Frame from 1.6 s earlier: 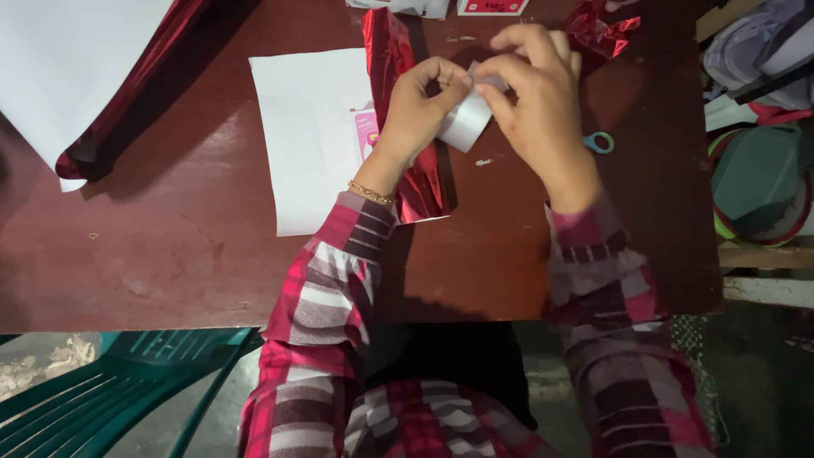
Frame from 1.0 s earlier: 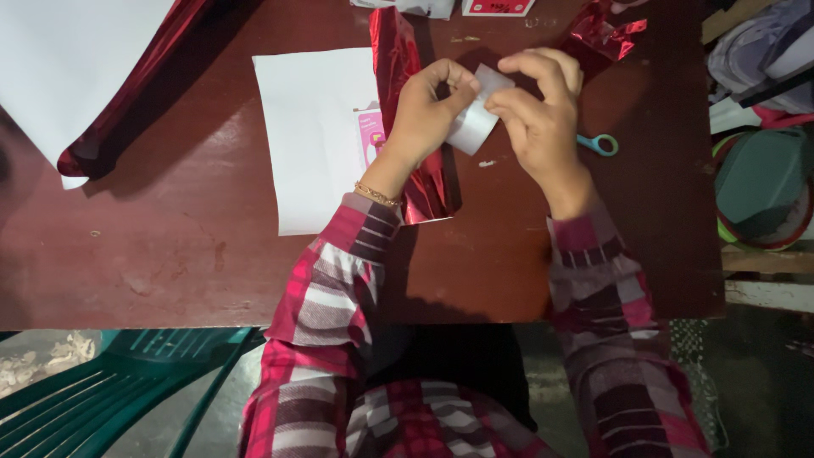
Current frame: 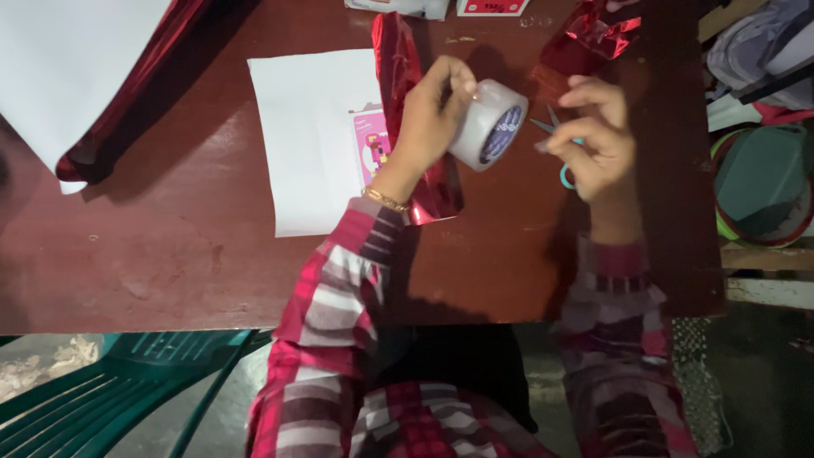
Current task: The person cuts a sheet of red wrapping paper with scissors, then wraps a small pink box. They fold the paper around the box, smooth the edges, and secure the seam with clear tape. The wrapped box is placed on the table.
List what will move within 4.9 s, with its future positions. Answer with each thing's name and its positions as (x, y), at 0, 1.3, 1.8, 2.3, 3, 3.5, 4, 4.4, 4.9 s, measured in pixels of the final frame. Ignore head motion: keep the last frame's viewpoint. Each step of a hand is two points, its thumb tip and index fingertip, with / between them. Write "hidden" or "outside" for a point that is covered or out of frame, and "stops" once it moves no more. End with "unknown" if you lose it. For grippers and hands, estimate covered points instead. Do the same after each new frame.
roll of clear tape: (488, 125) (497, 77) (499, 42) (493, 56) stops
cut sheet of red wrapping paper with white back: (346, 140) (351, 133) (392, 125) (392, 125) (397, 127) (383, 125) (379, 118) (383, 118) (404, 106)
small pink box with bear picture: (374, 145) (374, 145) (374, 145) (374, 145) (374, 145) (386, 130) (386, 135) (389, 140) (394, 146)
left hand: (473, 84)/(468, 81) (458, 68)/(442, 31) (382, 101)/(370, 79) (304, 151)/(268, 121) (302, 164)/(262, 135) (302, 179)/(283, 146) (306, 167)/(290, 122) (325, 165)/(316, 136) (396, 161)/(351, 112)
right hand: (545, 143)/(553, 145) (502, 105)/(575, 12) (507, 54)/(588, 3) (507, 63)/(560, 13) (504, 122)/(567, 61) (392, 183)/(394, 109) (396, 185)/(396, 117) (393, 188)/(398, 116) (394, 189)/(401, 107)

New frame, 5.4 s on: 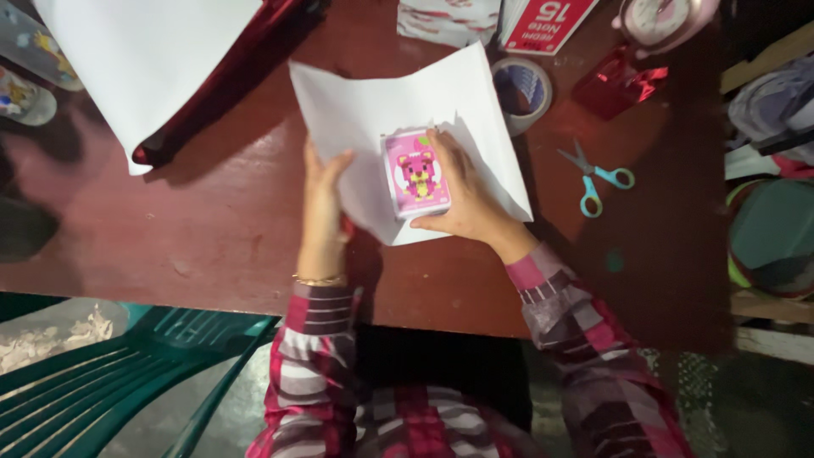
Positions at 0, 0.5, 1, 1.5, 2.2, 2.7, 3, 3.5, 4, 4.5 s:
cut sheet of red wrapping paper with white back: (413, 146) (407, 187) stops
small pink box with bear picture: (417, 173) (424, 180) (421, 143) (401, 24) (415, 29) (403, 31) stops
white and red Redmi phone box: (544, 24) (544, 24) (544, 24) (544, 24) outside (684, 132) (473, 179) (429, 192) (415, 190) (417, 186)
left hand: (347, 158)/(325, 125) (394, 188)/(371, 159) (407, 167)/(361, 106) (390, 61)/(364, 12) (386, 58)/outside (355, 145)/(339, 110) (344, 187)/(313, 148) (341, 204)/(307, 167) stops
right hand: (415, 224)/(434, 132) (433, 205)/(477, 117) (468, 138)/(529, 34) outside outside (612, 77)/(811, 18) (440, 117)/(518, 5) (390, 144)/(419, 50) (393, 155)/(410, 65) (364, 162)/(387, 65)

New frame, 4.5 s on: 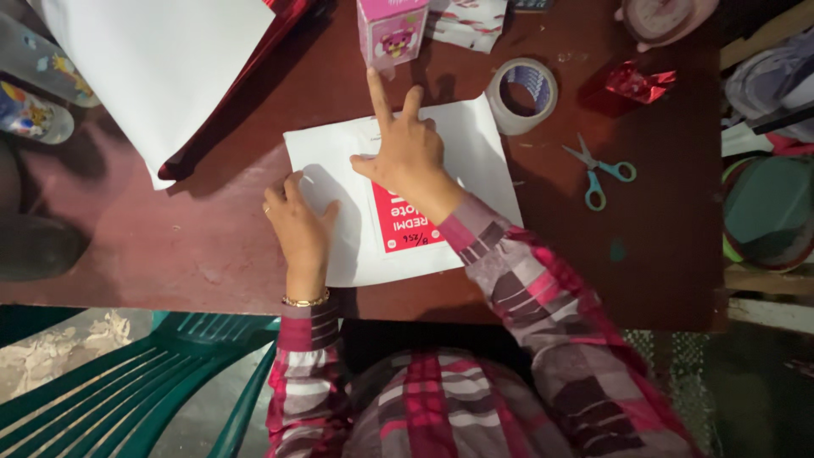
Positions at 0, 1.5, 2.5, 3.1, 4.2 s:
white and red Redmi phone box: (407, 191) outside (536, 15) stops
small white box with red pattern: (466, 23) (466, 23) (466, 23) (441, 8) (400, 132)
left hand: (336, 207)/(300, 172) (338, 206)/(304, 171) (495, 337)/(516, 312) (443, 259)/(443, 221) (435, 260)/(430, 213)
right hand: (357, 166)/(375, 67) (552, 15)/outside (447, 176)/(456, 121) (455, 53)/outside (426, 160)/(459, 60)

